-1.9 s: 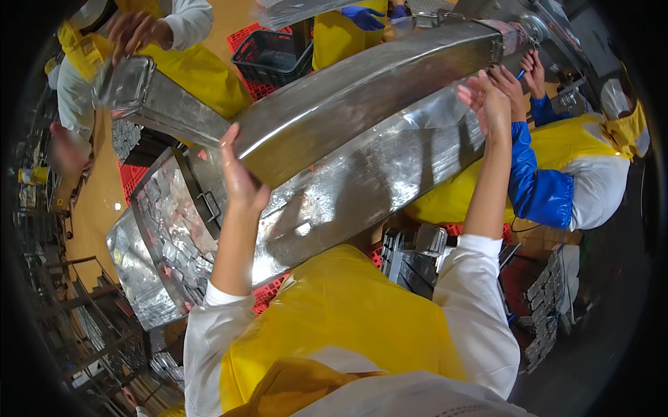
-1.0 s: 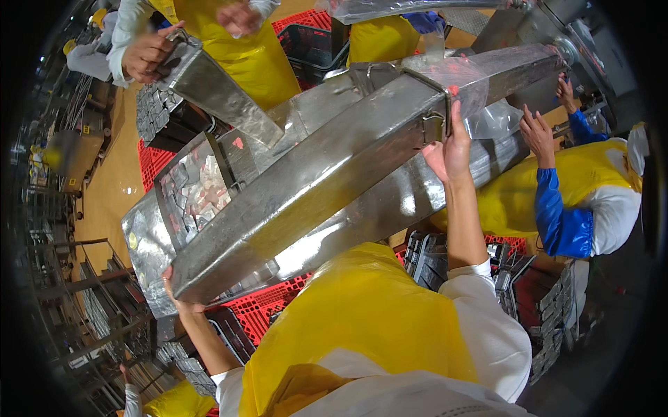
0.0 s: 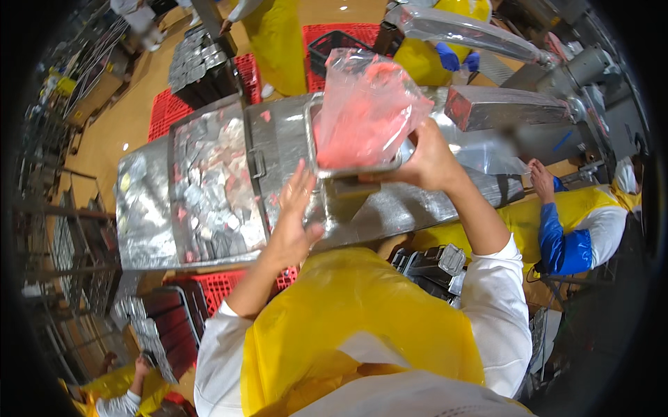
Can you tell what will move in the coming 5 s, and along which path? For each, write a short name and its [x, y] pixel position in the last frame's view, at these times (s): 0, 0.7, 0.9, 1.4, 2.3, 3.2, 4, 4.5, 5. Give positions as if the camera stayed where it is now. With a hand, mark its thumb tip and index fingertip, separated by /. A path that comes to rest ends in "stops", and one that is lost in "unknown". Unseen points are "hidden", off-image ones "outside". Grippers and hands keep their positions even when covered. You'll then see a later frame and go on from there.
long steel mold: [350, 186] [344, 172] [344, 172] [329, 173] [344, 179] [329, 200] [288, 359] [243, 387] [236, 340]
plastic bag of pink meat: [363, 115] [364, 103] [340, 94] [344, 102] [352, 120] hidden hidden hidden hidden
left hand: [330, 229]/[312, 174] [392, 80]/[376, 79] [356, 52]/[355, 52] [231, 199]/[226, 191] [314, 115]/[326, 96] [396, 67]/[367, 53] [271, 337]/[262, 357] [218, 378]/[215, 384] [205, 345]/[209, 350]
right hand: [371, 182]/[370, 114] [343, 109]/[350, 105] [340, 70]/[379, 53] [329, 108]/[361, 91] [415, 92]/[388, 87] [359, 193]/[408, 129] [302, 303]/[276, 277] [251, 374]/[216, 358] [324, 313]/[322, 305]

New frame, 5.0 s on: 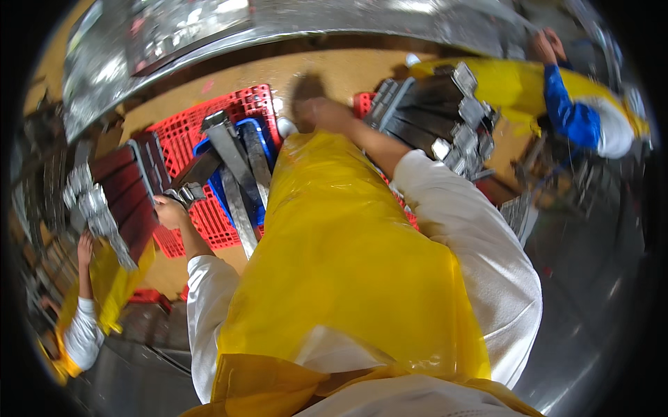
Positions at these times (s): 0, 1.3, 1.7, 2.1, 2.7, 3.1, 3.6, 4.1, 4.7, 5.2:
long steel mold: [194, 179] hidden hidden [181, 14] hidden hidden hidden hidden hidden hidden
long steel mold: hidden [457, 31] outside outside outside outside outside outside outside outside
left hand: [155, 194]/[162, 203] [287, 24]/[297, 27] outside unknown
right hand: [309, 121]/[307, 112] [600, 69]/[592, 50] outside unknown

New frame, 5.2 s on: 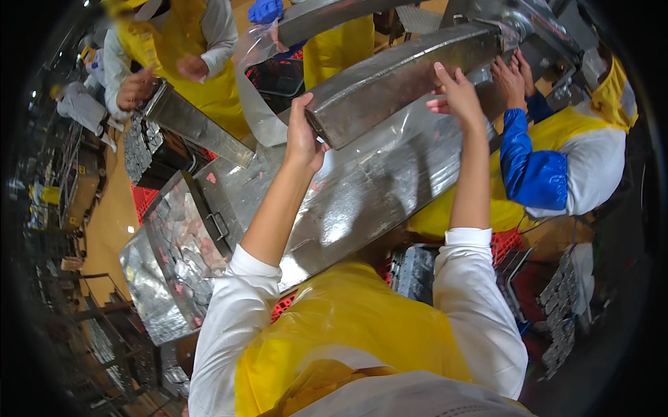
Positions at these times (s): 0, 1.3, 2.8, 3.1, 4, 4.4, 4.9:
long steel mold: [402, 83] [262, 202] [252, 217] [252, 217] [252, 217] [262, 221] [276, 232]
plastic bag of pink meat: [506, 36] [328, 82] [201, 174] [212, 160] hidden hidden hidden
left hand: [304, 93]/[324, 96] [154, 296]/[169, 282] [191, 166]/[199, 166] [202, 130]/[205, 117] [191, 113]/[207, 96] [226, 130]/[212, 131] [218, 140]/[206, 150]
right hand: [439, 61]/[457, 73] [364, 100]/[334, 112] [199, 193]/[194, 166] [182, 178]/[196, 150] [223, 233]/[262, 179] [246, 215]/[270, 159] [258, 224]/[273, 156]

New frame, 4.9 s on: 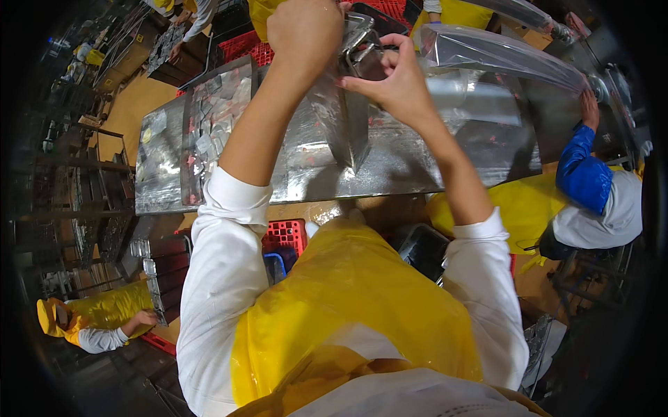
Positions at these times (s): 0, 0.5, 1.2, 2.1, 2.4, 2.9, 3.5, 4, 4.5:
long steel mold: [344, 115] [344, 121] [307, 146] [220, 320] [223, 309] [225, 306] [225, 306] [225, 306] hidden
long steel mold: hidden hidden hidden hidden hidden [443, 247] [408, 237] [384, 236] [350, 169]
left hand: [351, 3]/[332, 7] [352, 4]/[332, 8] [299, 68]/[275, 71] [198, 316]/[203, 324] [193, 313]/[197, 322] [178, 289]/[179, 299] [194, 279]/[188, 277] [283, 235]/[284, 232] [216, 178]/[224, 181]
right hand: [345, 86]/[382, 47] [331, 89]/[369, 66] [308, 158]/[341, 69] [265, 295]/[257, 282] [438, 218]/[442, 212] [475, 267]/[483, 272] [422, 242]/[418, 209] [409, 263]/[397, 189] [514, 160]/[494, 130]

